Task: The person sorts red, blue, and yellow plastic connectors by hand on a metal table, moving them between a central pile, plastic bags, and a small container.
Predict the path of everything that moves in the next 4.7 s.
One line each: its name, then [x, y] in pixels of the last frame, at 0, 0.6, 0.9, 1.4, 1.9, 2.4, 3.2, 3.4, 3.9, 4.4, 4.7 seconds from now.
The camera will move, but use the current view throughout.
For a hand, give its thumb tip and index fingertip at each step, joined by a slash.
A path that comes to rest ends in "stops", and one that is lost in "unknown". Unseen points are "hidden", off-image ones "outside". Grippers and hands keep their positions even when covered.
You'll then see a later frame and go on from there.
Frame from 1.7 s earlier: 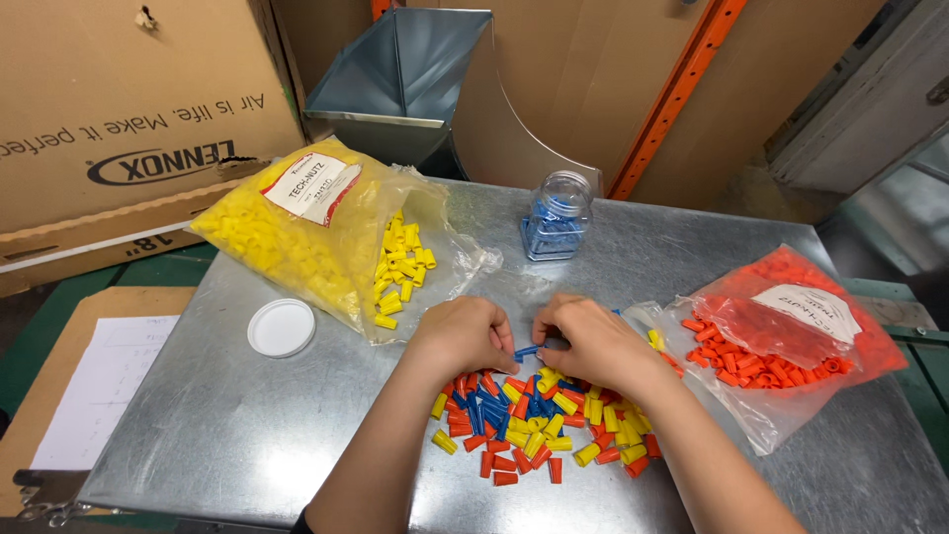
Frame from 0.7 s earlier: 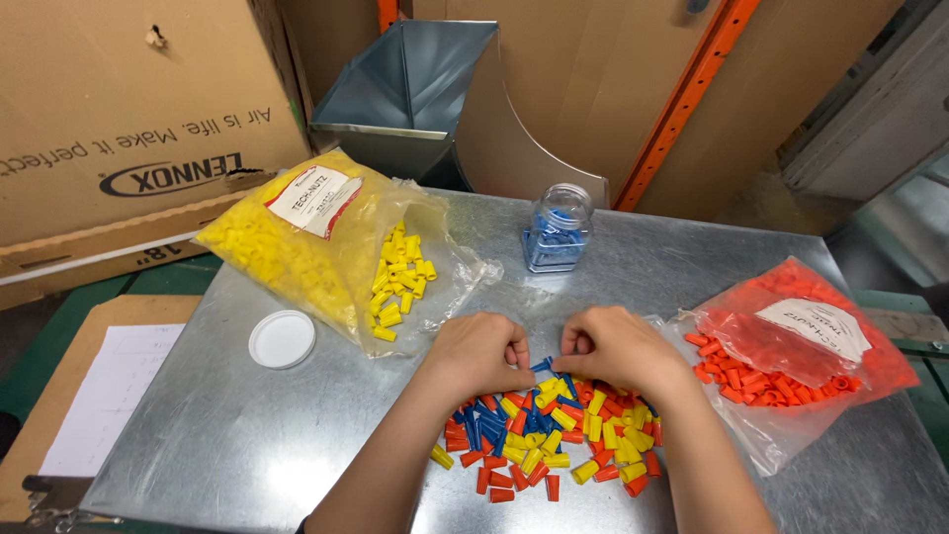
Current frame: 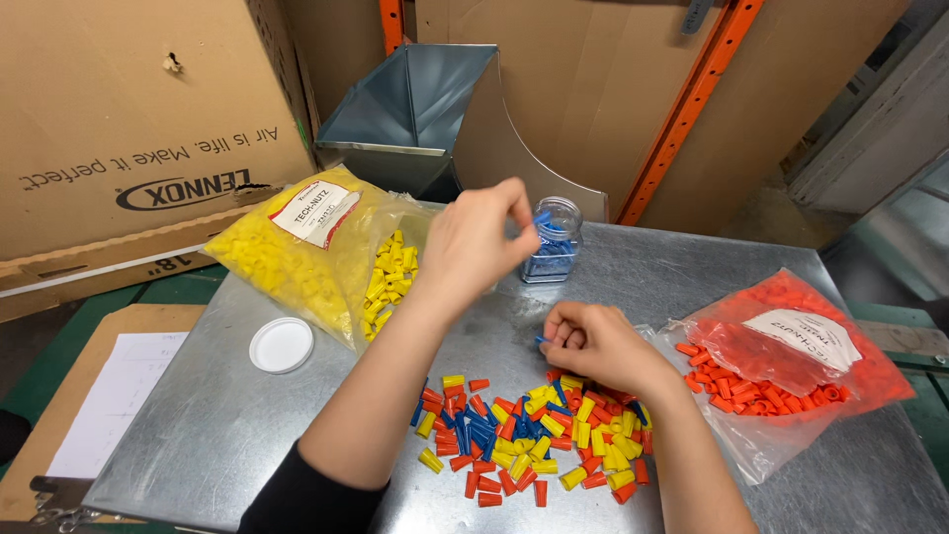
blue wire connector: [541, 341] [590, 264] [577, 214] hidden hidden hidden hidden hidden hidden hidden hidden
blue wire connector: [607, 341] [607, 341] [607, 341] [609, 331] [590, 296] hidden hidden hidden hidden hidden hidden
blue wire connector: hidden hidden hidden [576, 368] [576, 368] [576, 368] [541, 314] [537, 242] hidden hidden hidden
yellow wire connector: [593, 348] [593, 348] [593, 348] [593, 348] [593, 348] [593, 348] [597, 322] [610, 301] [621, 277] hidden hidden
left hand: [536, 242]/[524, 239] [540, 238]/[541, 224] [511, 327]/[514, 309] [544, 374]/[545, 352] [543, 375]/[562, 367] [550, 373]/[563, 365] [536, 327]/[532, 319] [534, 259]/[532, 246] [526, 270]/[519, 247] [424, 388]/[433, 365] [446, 486]/[405, 376]
right hand: [543, 364]/[550, 353] [586, 279]/[591, 261] [595, 228]/[591, 208] [614, 341]/[615, 325] [594, 301]/[595, 297] [585, 227]/[579, 217] [593, 317]/[592, 305] [604, 309]/[609, 292] [621, 294]/[630, 267] [392, 261]/[396, 252] [490, 422]/[469, 371]

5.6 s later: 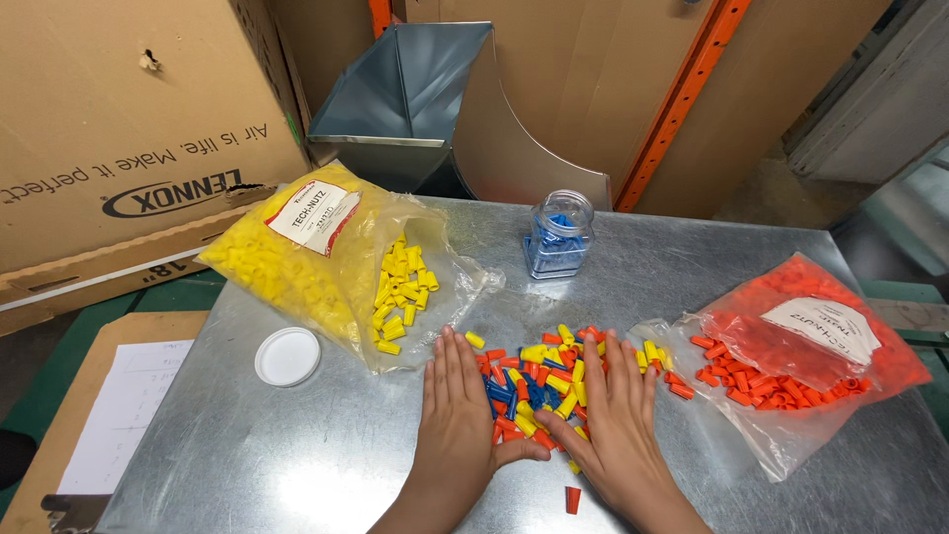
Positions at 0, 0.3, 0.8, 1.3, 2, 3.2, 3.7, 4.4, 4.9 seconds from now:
pile of mixed wire connectors: [538, 386] [545, 391] [554, 401] stops
yellow wire connector: [474, 340] [493, 317] [528, 328] hidden hidden hidden hidden hidden hidden
yellow wire connector: [565, 334] [563, 327] [552, 286] [486, 251] hidden hidden hidden hidden hidden
blue wire connector: hidden hidden hidden [439, 355] [447, 350] [553, 243] hidden hidden hidden
red wire connector: [572, 500] [572, 500] [572, 500] [572, 500] [572, 500] [572, 500] [578, 501] [781, 380] hidden
left hand: [554, 459]/[461, 340] [529, 396]/[467, 326] [502, 334]/[534, 305] [398, 295]/[379, 300] [485, 388]/[478, 368] [555, 246]/[560, 223] [512, 364]/[506, 346] [541, 365]/[540, 346] [551, 339]/[563, 337]
right hand: [543, 414]/[589, 336] [584, 331]/[589, 305] [548, 306]/[548, 275] [486, 269]/[488, 247] [507, 341]/[510, 332] [634, 346]/[633, 330] [578, 511]/[563, 494] [765, 372]/[763, 355] [631, 364]/[611, 342]

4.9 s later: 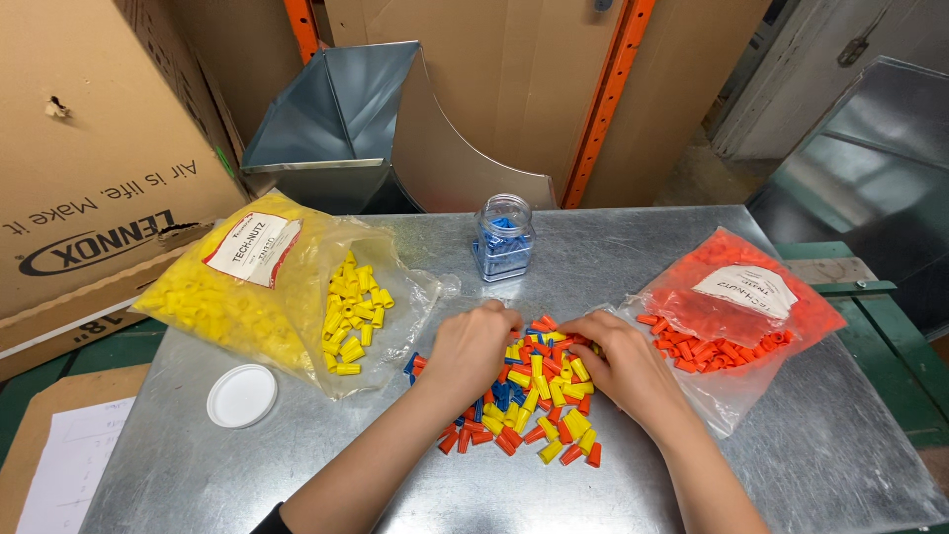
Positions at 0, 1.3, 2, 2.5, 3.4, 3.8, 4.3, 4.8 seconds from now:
yellow wire connector: hidden hidden [480, 331] [480, 331] [472, 333] [407, 296] hidden hidden
yellow wire connector: hidden hidden hidden hidden hidden [482, 340] [375, 273] hidden
left hand: [506, 336]/[516, 333] [513, 341]/[516, 320] [480, 361]/[475, 344] [474, 365]/[471, 355] [469, 349]/[471, 321] [418, 330]/[419, 306] [453, 351]/[448, 348] [472, 370]/[476, 354]
right hand: [580, 348]/[560, 331] [624, 372]/[618, 368] [595, 349]/[584, 325] [590, 341]/[577, 334] [486, 341]/[491, 331] [487, 351]/[493, 336] [396, 291]/[393, 267] [508, 345]/[487, 346]

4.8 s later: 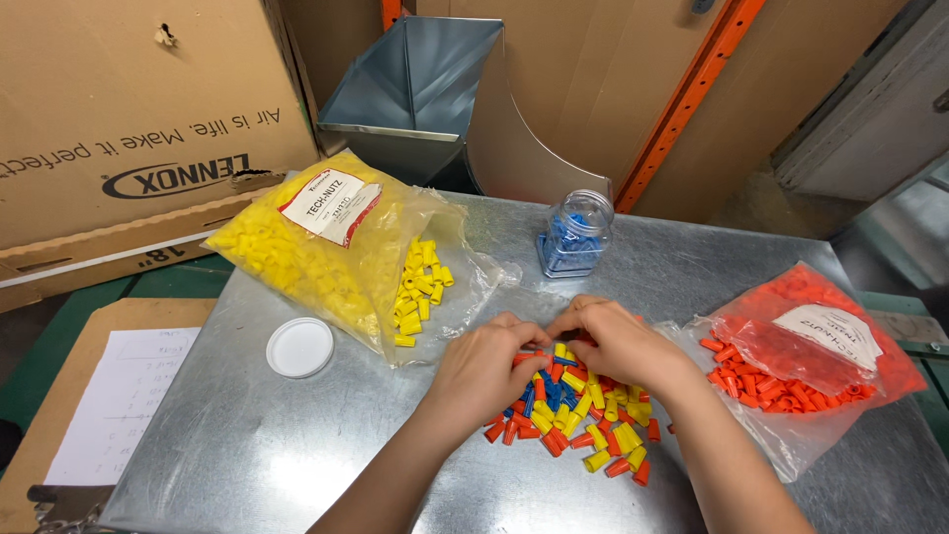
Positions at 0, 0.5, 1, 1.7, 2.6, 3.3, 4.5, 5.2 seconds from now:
yellow wire connector: [562, 350] [563, 346] [483, 299] hidden hidden hidden hidden hidden
blue wire connector: hidden hidden hidden [565, 321] hidden [606, 215] hidden hidden
blue wire connector: hidden hidden hidden [591, 323] [591, 323] [591, 323] [632, 237] hidden
left hand: [539, 365]/[543, 350] [530, 377]/[536, 364] [534, 378]/[535, 368] [531, 357]/[532, 351] [513, 344]/[502, 332] [541, 356]/[545, 350] [542, 306]/[545, 285] [516, 363]/[526, 344]
right hand: [574, 346]/[551, 343] [569, 351]/[559, 343] [477, 291]/[487, 294] [582, 401]/[573, 377] [459, 279]/[449, 240] [609, 230]/[606, 216] [626, 255]/[621, 238] [576, 360]/[555, 352]

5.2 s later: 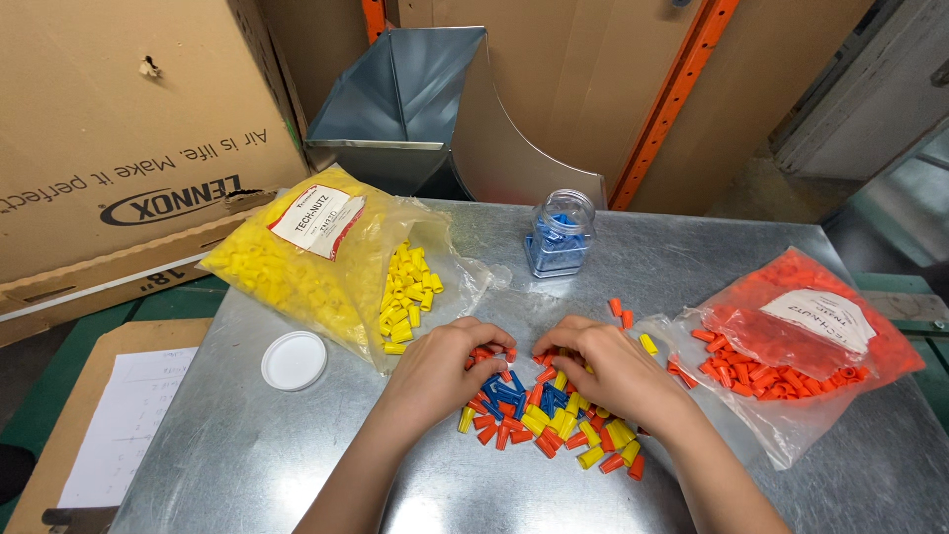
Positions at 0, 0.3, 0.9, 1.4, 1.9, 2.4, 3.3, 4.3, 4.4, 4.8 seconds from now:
red wire connector: [509, 355] [515, 357] [719, 338] hidden hidden hidden hidden hidden hidden hidden
red wire connector: [543, 357] [540, 356] [634, 337] [699, 323] hidden hidden hidden hidden hidden hidden
red wire connector: hidden hidden hidden hidden hidden hidden hidden [589, 333] [584, 333] [669, 335]
yellow wire connector: hidden hidden hidden hidden hidden hidden hidden [651, 343] [651, 343] [661, 361]
left hand: [497, 364]/[507, 345] [512, 368]/[520, 357] [716, 355]/[713, 352] [686, 278]/[703, 270] [539, 338]/[552, 320] [567, 341]/[570, 336] [677, 345]/[688, 326] [585, 342]/[573, 315] [584, 343]/[572, 322] [672, 349]/[660, 330]
right hand: [558, 358]/[537, 351] [555, 352]/[537, 351] [550, 376]/[554, 351] [680, 335]/[680, 316] [704, 333]/[724, 321] [627, 318]/[617, 310] [725, 318]/[711, 303] [796, 365]/[783, 331] [742, 361]/[734, 343] [655, 360]/[662, 353]

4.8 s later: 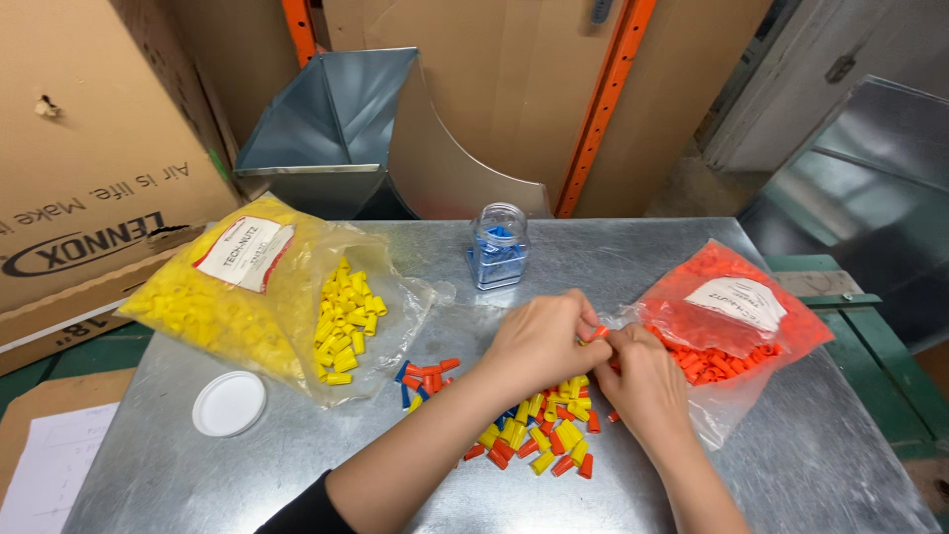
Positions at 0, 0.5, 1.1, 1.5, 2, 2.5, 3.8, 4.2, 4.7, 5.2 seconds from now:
red wire connector: [598, 334] [664, 341] hidden hidden hidden hidden hidden hidden hidden hidden
yellow wire connector: [597, 359] [611, 380] [512, 301] [369, 287] [394, 283] hidden hidden hidden hidden hidden
yellow wire connector: [519, 320] [519, 320] [519, 320] [498, 330] [470, 343] hidden hidden hidden hidden hidden
red wire connector: hidden hidden hidden hidden hidden hidden [557, 343] [649, 336] hidden hidden
left hand: [601, 347]/[590, 330] [658, 343]/[640, 349] [528, 327]/[516, 309] [456, 336]/[450, 313] [472, 345]/[465, 344] [352, 297]/[341, 301] [550, 352]/[548, 349] [642, 339]/[645, 315] [526, 359]/[526, 345] [523, 359]/[520, 348]
right hand: [594, 359]/[600, 351] [614, 393]/[615, 378] [519, 313]/[516, 299] [377, 295]/[374, 286] [398, 288]/[396, 281] [401, 272]/[381, 264] [714, 362]/[697, 352] [712, 344]/[696, 326] [555, 344]/[555, 334] [556, 343]/[555, 332]

